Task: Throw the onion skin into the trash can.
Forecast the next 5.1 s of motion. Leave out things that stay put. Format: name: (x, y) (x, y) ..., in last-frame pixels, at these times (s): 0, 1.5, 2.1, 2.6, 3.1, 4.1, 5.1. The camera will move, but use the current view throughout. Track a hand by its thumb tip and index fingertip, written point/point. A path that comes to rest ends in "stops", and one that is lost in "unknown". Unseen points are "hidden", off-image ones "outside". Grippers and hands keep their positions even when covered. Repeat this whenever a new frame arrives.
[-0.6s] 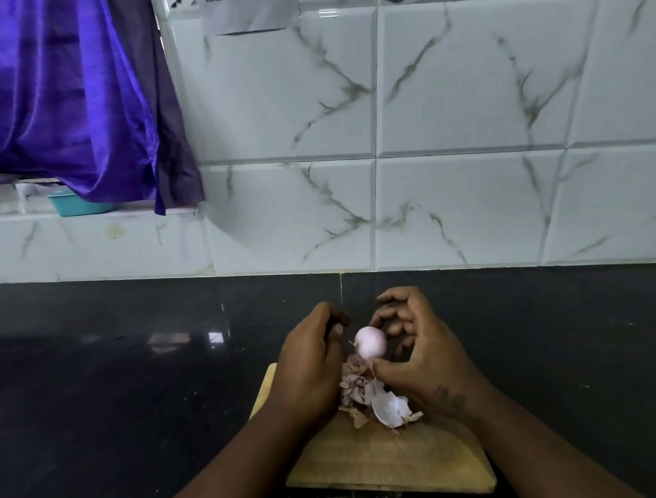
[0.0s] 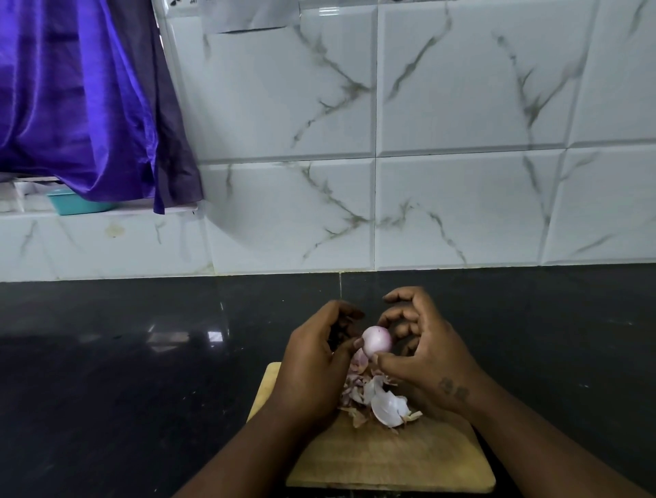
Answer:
peeled pink onion: (376, 341) (385, 334) (387, 329) (350, 334) (370, 344) (163, 407) outside
pile of onion skins: (374, 394) (374, 394) (372, 396) (372, 398) (378, 407) (145, 467) hidden
left hand: (353, 341)/(361, 319) (327, 356)/(350, 337) (351, 352)/(367, 353) (330, 310)/(375, 330) (344, 316)/(374, 332) (27, 461)/(103, 402) unknown
right hand: (374, 361)/(384, 302) (381, 343)/(399, 303) (387, 335)/(402, 303) (352, 329)/(360, 314) (364, 334)/(389, 328) (146, 406)/(155, 398) outside

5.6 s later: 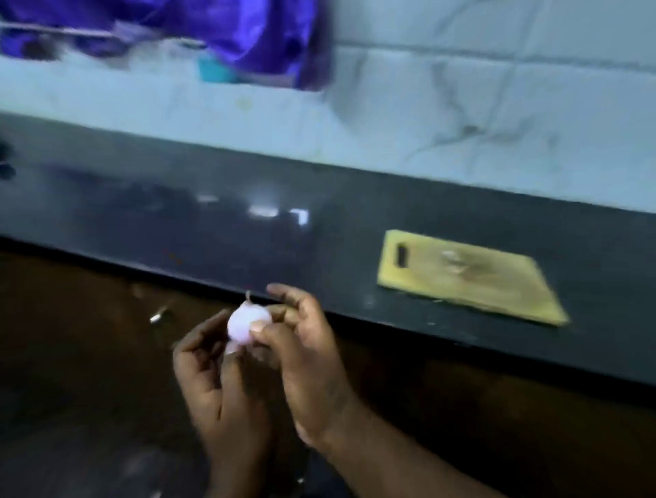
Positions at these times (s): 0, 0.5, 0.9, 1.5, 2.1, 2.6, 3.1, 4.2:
peeled pink onion: (248, 323) (482, 212) (449, 231) (487, 225) (443, 248) outside outside (477, 250)
left hand: (239, 344)/(231, 324) (415, 223)/(436, 224) (409, 225)/(431, 219) (454, 298)/(477, 268) (418, 303)/(421, 295) outside outside (418, 324)/(427, 310)
right hand: (249, 337)/(262, 296) (489, 209)/(481, 208) (455, 227)/(447, 228) (496, 223)/(486, 221) (451, 246)/(439, 248) outside outside (471, 257)/(497, 228)

